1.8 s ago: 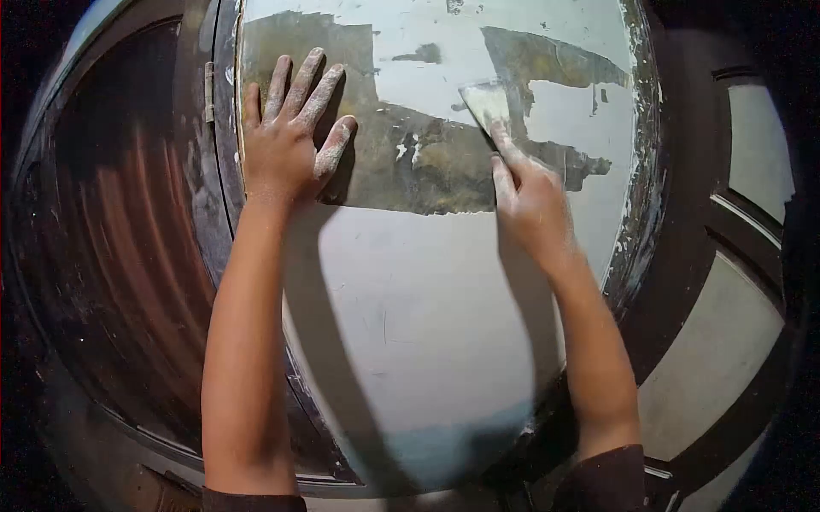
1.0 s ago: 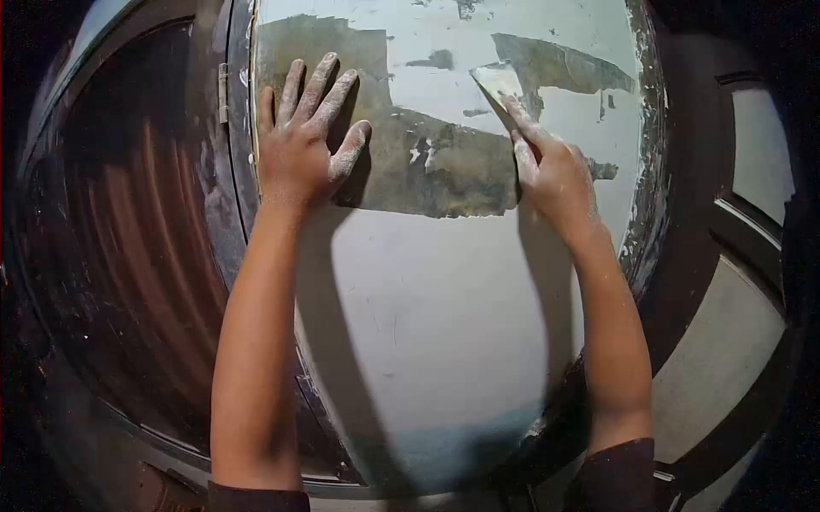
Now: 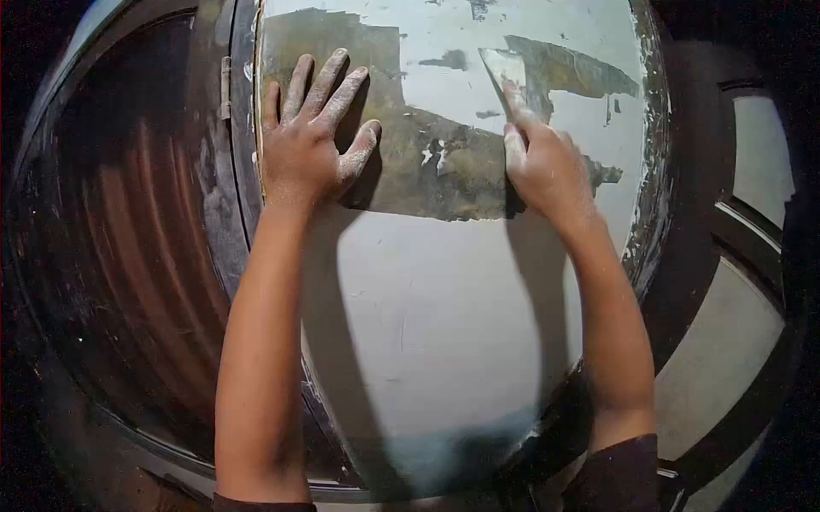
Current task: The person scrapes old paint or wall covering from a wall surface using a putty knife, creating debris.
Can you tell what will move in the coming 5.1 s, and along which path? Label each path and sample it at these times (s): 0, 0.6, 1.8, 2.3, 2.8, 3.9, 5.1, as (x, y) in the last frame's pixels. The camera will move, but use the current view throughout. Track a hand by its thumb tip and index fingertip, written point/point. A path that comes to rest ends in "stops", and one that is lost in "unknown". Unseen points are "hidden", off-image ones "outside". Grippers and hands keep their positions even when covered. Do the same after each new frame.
metal putty knife: (509, 79) (501, 96) (483, 51) (465, 49) (454, 60) (430, 76) (492, 143)
right hand: (513, 137)/(512, 97) (495, 150)/(496, 109) (481, 93)/(486, 85) (459, 92)/(464, 82) (452, 101)/(457, 99) (434, 133)/(432, 102) (494, 192)/(490, 147)

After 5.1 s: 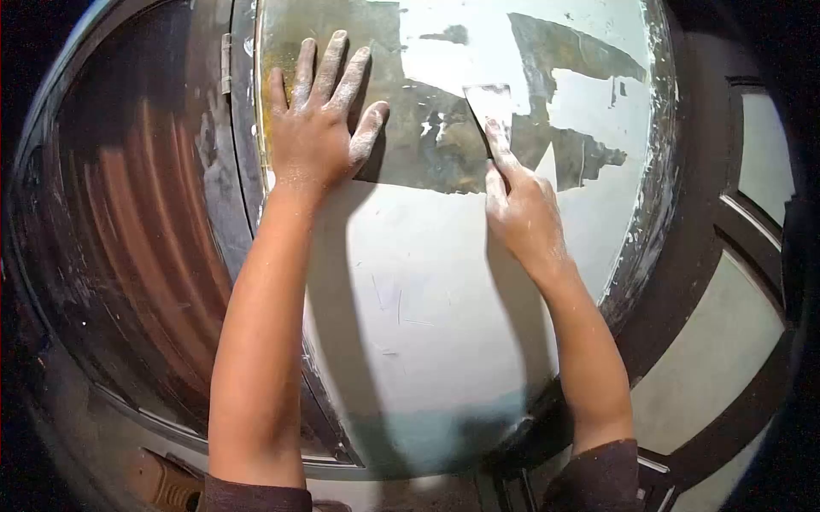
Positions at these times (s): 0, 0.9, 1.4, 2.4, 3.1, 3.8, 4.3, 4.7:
metal putty knife: (493, 118) (527, 101) (530, 84) (511, 98) (499, 34) (480, 29) (463, 23) (448, 30)
left hand: (379, 104)/(366, 49) (377, 105)/(367, 50) (374, 105)/(365, 51) (363, 87)/(355, 33) unknown
right hand: (494, 167)/(491, 121) (536, 150)/(530, 108) (544, 131)/(533, 93) (515, 147)/(511, 99) (510, 82)/(506, 49) (486, 70)/(484, 53) (470, 68)/(471, 58) (458, 73)/(456, 46)

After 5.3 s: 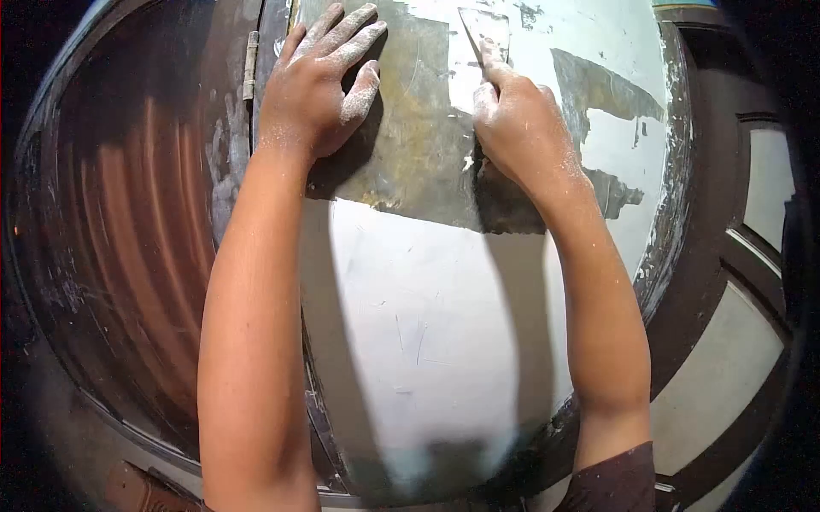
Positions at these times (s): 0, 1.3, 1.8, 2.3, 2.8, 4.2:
metal putty knife: (488, 41) (511, 106) (504, 125) (498, 159) (527, 119) (547, 117)
left hand: (366, 71)/(372, 25) (393, 109)/(396, 57) (398, 130)/(397, 79) (399, 132)/(398, 78) (395, 130)/(398, 78) (410, 106)/(405, 56)
right hand: (495, 98)/(491, 70) (510, 172)/(507, 120) (487, 184)/(498, 132) (484, 217)/(493, 168) (522, 177)/(524, 128) (544, 185)/(548, 128)

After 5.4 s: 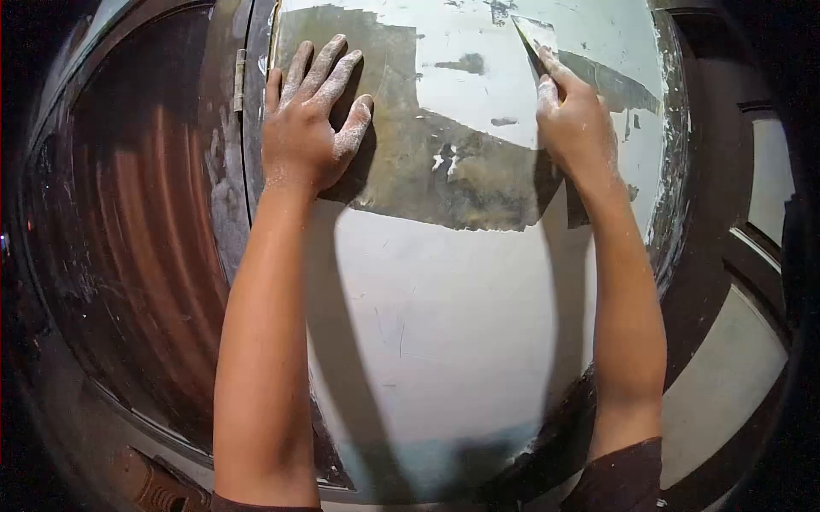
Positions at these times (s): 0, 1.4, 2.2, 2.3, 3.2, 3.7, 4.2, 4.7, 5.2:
metal putty knife: (539, 47) (524, 71) (493, 60) (489, 39) (470, 81) (458, 63) (465, 114) (476, 132) (510, 131)
left hand: (365, 99)/(356, 54) (361, 100)/(354, 54) (360, 99)/(353, 55) (356, 97)/(355, 54) (347, 79)/(357, 34) (349, 85)/(353, 37) (364, 112)/(355, 63) (363, 111)/(353, 63) (368, 123)/(361, 75)
right hand: (550, 82)/(540, 52) (528, 117)/(522, 80) (500, 109)/(495, 68) (501, 85)/(493, 51) (471, 138)/(471, 98) (463, 120)/(463, 77) (457, 180)/(464, 126) (471, 191)/(475, 142) (509, 190)/(509, 141)

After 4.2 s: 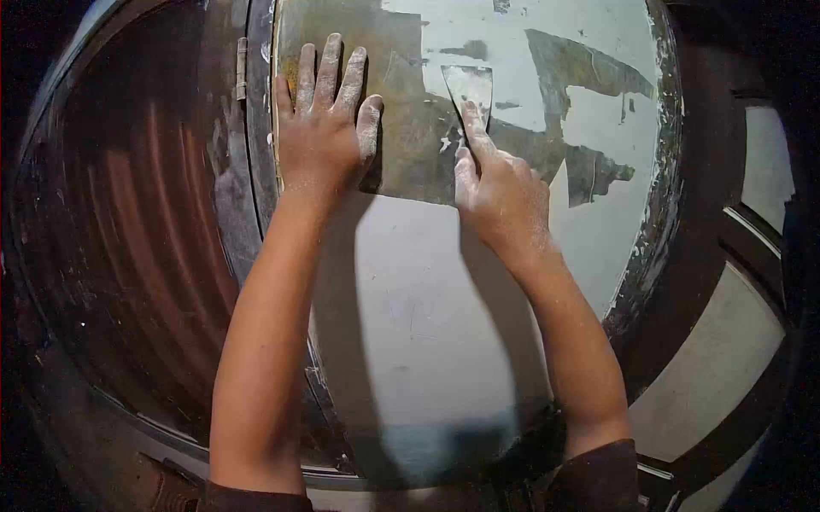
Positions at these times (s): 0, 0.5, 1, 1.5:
metal putty knife: (471, 99) (482, 116) (514, 114) (531, 128)
right hand: (465, 162)/(470, 110) (479, 172)/(481, 124) (514, 171)/(513, 123) (530, 185)/(530, 136)

